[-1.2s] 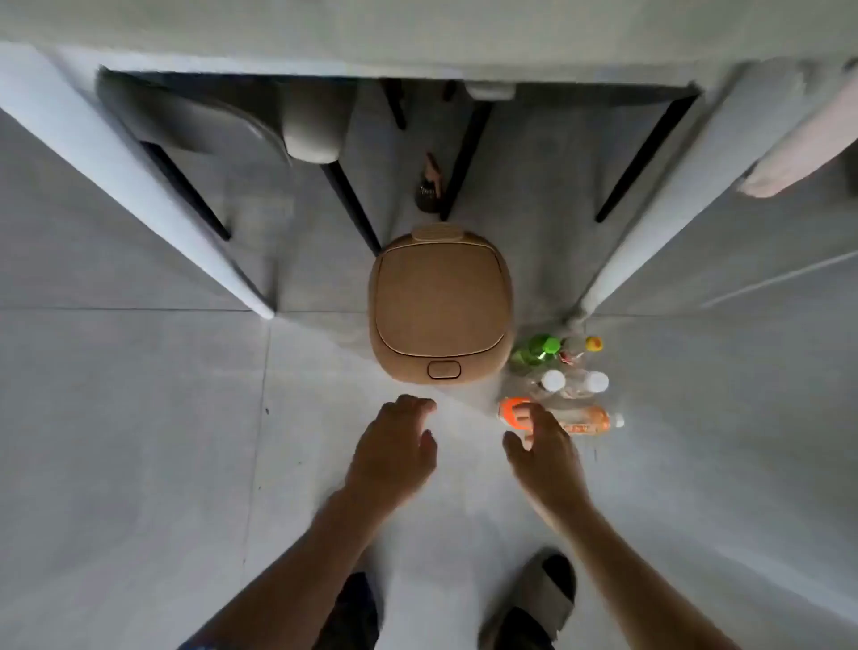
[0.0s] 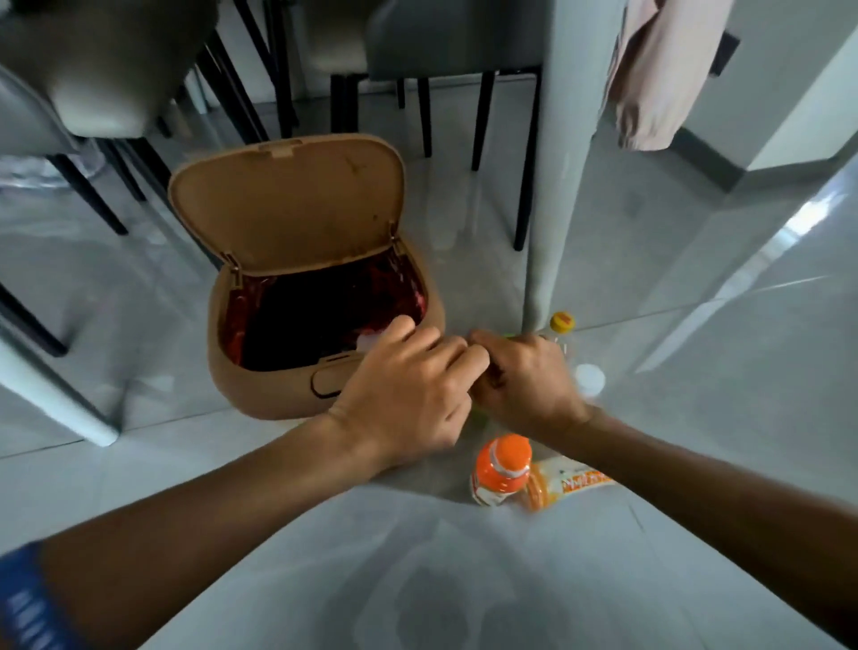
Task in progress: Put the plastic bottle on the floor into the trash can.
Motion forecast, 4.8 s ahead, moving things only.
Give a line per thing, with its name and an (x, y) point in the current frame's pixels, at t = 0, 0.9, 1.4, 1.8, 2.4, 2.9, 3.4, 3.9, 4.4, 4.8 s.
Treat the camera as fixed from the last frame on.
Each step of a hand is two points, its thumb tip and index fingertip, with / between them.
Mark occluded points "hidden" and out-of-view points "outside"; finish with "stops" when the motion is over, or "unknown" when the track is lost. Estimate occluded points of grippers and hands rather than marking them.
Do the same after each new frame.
orange bottle with orange cap: (500, 472) (501, 419) (320, 254) (300, 328) (309, 339) (299, 317) stops
clear bottle with white cap and green neck band: hidden (526, 439) (430, 158) (351, 306) stops
green plastic bottle: (498, 374) (498, 374) (498, 374) (498, 374) (498, 374) (500, 377) (495, 360) (316, 179) (260, 285) (282, 340)
clear bottle with yellow cap and red label: (554, 338) (554, 338) (554, 338) (554, 338) (554, 338) (554, 338) (541, 332) (459, 119) (377, 278) (385, 306)
left hand: (452, 377)/(454, 371) (544, 400)/(529, 364) (332, 196)/(293, 170) (287, 309)/(293, 284) (311, 299)/(310, 288) (516, 339)/(522, 323) (520, 331)/(511, 317) (325, 69)/(321, 69) (246, 231)/(246, 210) (268, 335)/(248, 317)
right hand: (470, 364)/(476, 366) (509, 423)/(498, 402) (448, 65)/(491, 18) (339, 284)/(344, 257) (385, 253)/(397, 250) (573, 323)/(577, 289) (538, 309)/(545, 293) outside (344, 229)/(359, 217) (360, 276)/(363, 237)

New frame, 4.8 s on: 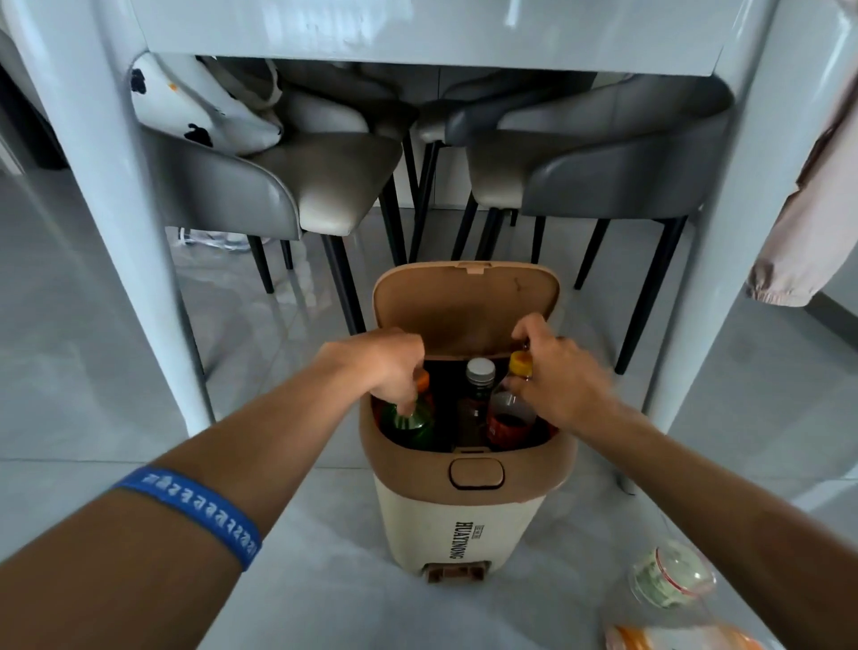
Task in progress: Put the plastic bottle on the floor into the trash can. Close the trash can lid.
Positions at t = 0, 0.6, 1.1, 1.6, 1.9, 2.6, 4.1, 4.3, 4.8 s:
brown trash can lid: (465, 307) (465, 307) (465, 307) (465, 307) (465, 307) (465, 307) (467, 310) (471, 336) (465, 387)
clear bottle with white cap and pale label: (673, 574) (673, 574) (710, 584) (667, 562) (658, 520) (445, 404) (426, 436) (426, 436) hidden
orange-labeled bottle with white cap: (684, 639) (684, 639) (684, 639) (684, 639) (676, 625) (623, 340) (530, 436) (530, 436) hidden
left hand: (411, 414)/(402, 395) (531, 373)/(529, 370) (746, 570)/(759, 529) (700, 551)/(694, 528) (691, 502)/(686, 475) (458, 381)/(461, 361) (441, 289)/(419, 268) (447, 377)/(423, 336) (433, 482)/(414, 444)
right hand: (502, 379)/(514, 346) (587, 388)/(585, 353) (775, 547)/(747, 525) (740, 610)/(717, 569) outside/(695, 600) (650, 376)/(663, 297) (518, 310)/(530, 256) (517, 360)/(526, 321) (499, 465)/(502, 446)

